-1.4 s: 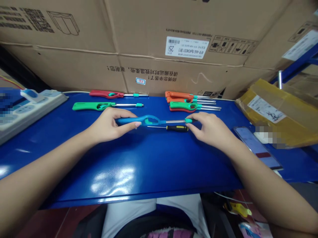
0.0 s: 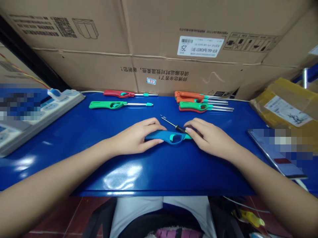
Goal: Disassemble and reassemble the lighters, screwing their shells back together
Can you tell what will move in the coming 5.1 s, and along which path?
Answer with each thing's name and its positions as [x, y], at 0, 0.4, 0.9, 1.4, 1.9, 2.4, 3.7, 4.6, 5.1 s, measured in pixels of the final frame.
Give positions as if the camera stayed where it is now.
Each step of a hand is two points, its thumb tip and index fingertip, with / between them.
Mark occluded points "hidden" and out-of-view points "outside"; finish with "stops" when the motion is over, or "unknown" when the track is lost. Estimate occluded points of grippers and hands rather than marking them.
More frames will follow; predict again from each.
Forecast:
blue utility lighter: [172, 138] [170, 141] [173, 140] [174, 131] [174, 134] [180, 141] [192, 150] stops
black and yellow screwdriver: [178, 128] [181, 128] [186, 119] [191, 114] [193, 117] [191, 117] [205, 117] [202, 122] [202, 123]
tiny silver screw: hidden hidden hidden hidden hidden [165, 118] [171, 136] [171, 139] [171, 142]
left hand: [163, 142]/[169, 133] [157, 144]/[161, 137] [161, 145]/[163, 138] [165, 136]/[163, 129] [164, 140]/[166, 133] [168, 151]/[172, 138] [173, 143]/[175, 140] [173, 143]/[174, 143] [173, 145]/[175, 145]
right hand: [187, 131]/[184, 130] [189, 130]/[191, 131] [190, 120]/[193, 116] [199, 111]/[200, 110] [193, 118]/[193, 115] [192, 119]/[192, 114] [222, 96]/[213, 105] [219, 102]/[211, 108] [216, 105]/[210, 110]

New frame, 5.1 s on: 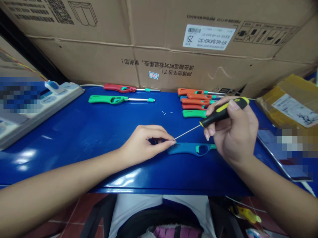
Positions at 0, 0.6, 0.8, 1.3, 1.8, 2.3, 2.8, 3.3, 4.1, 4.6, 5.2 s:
blue utility lighter: [196, 149] [196, 149] [196, 149] [196, 149] [196, 149] [196, 149] [192, 148] [191, 149] [189, 149] [194, 148] [196, 146]
black and yellow screwdriver: [209, 121] [210, 123] [210, 123] [209, 123] [205, 127] [205, 127] [200, 130] [197, 132] [192, 129] [187, 125] [193, 123]
tiny silver screw: [173, 139] [174, 140] [174, 140] [173, 140] [172, 140] [174, 141] [174, 146] [173, 146] [173, 147] hidden hidden
left hand: [175, 143]/[177, 143] [175, 143]/[176, 144] [175, 143]/[175, 144] [174, 143]/[175, 143] [172, 144]/[173, 144] [174, 146]/[176, 142] [175, 156]/[180, 143] [175, 156]/[179, 145] [175, 157]/[179, 145] [178, 154]/[183, 144] [181, 154]/[184, 143]
right hand: [227, 101]/[219, 107] [229, 104]/[222, 108] [229, 104]/[222, 107] [227, 107]/[221, 110] [213, 119]/[211, 115] [213, 115]/[211, 115] [205, 116]/[204, 118] [201, 123]/[202, 121] [185, 130]/[189, 119] [182, 131]/[171, 103] [194, 117]/[191, 98]

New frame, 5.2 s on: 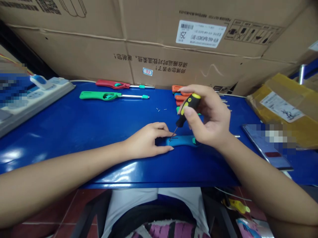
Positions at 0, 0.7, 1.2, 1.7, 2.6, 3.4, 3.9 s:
black and yellow screwdriver: [183, 117] [182, 120] [190, 120] [184, 121] [191, 122] [191, 124] [187, 122]
right hand: [184, 111]/[181, 92] [189, 116]/[175, 98] [180, 119]/[177, 108] [192, 113]/[178, 97] [184, 122]/[179, 116] [184, 124]/[179, 119] [186, 119]/[181, 112]

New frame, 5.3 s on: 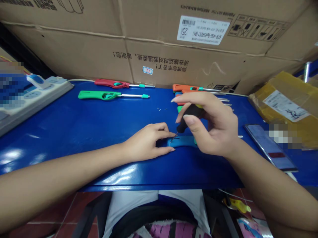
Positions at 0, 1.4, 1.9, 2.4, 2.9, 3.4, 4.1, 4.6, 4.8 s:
right hand: [185, 118]/[176, 105] [179, 126]/[173, 111] [179, 125]/[175, 113] [188, 118]/[175, 106] [186, 121]/[171, 103] [183, 124]/[173, 107] [182, 124]/[169, 109] [188, 122]/[170, 109] [180, 126]/[174, 117]

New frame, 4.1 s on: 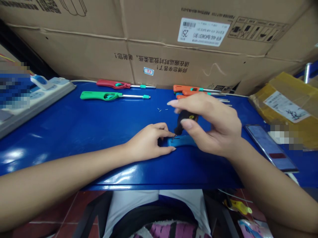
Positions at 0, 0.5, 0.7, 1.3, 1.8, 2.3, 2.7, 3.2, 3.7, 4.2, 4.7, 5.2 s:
black and yellow screwdriver: [182, 122] [182, 121] [184, 123] [185, 123] [185, 124] [182, 123] [183, 123] [181, 121] [179, 127] [182, 126] [190, 124] [194, 121]
right hand: [182, 124]/[170, 109] [188, 122]/[171, 109] [180, 126]/[175, 117] [185, 127]/[172, 110] [183, 130]/[171, 113] [187, 128]/[169, 111] [187, 124]/[170, 111] [186, 122]/[170, 109] [184, 129]/[167, 115] [189, 127]/[169, 114] [179, 126]/[177, 119] [179, 122]/[183, 119]

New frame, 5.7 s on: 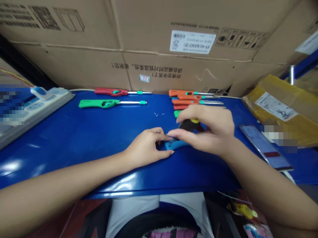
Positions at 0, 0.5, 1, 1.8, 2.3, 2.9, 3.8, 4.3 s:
blue utility lighter: [179, 144] [172, 146] [183, 142] [186, 140] [185, 141] [184, 141] [182, 142] [173, 146]
black and yellow screwdriver: [186, 126] [181, 129] [183, 123] [179, 124] [180, 124] [177, 128] [180, 126] [183, 131]
left hand: [173, 152]/[174, 142] [172, 151]/[167, 146] [173, 152]/[174, 141] stops
right hand: [173, 129]/[174, 125] [167, 138]/[167, 125] [173, 127]/[172, 120] [181, 121]/[173, 107] [182, 122]/[174, 106] [179, 127]/[161, 115] [173, 130]/[171, 123] [172, 137]/[170, 126]

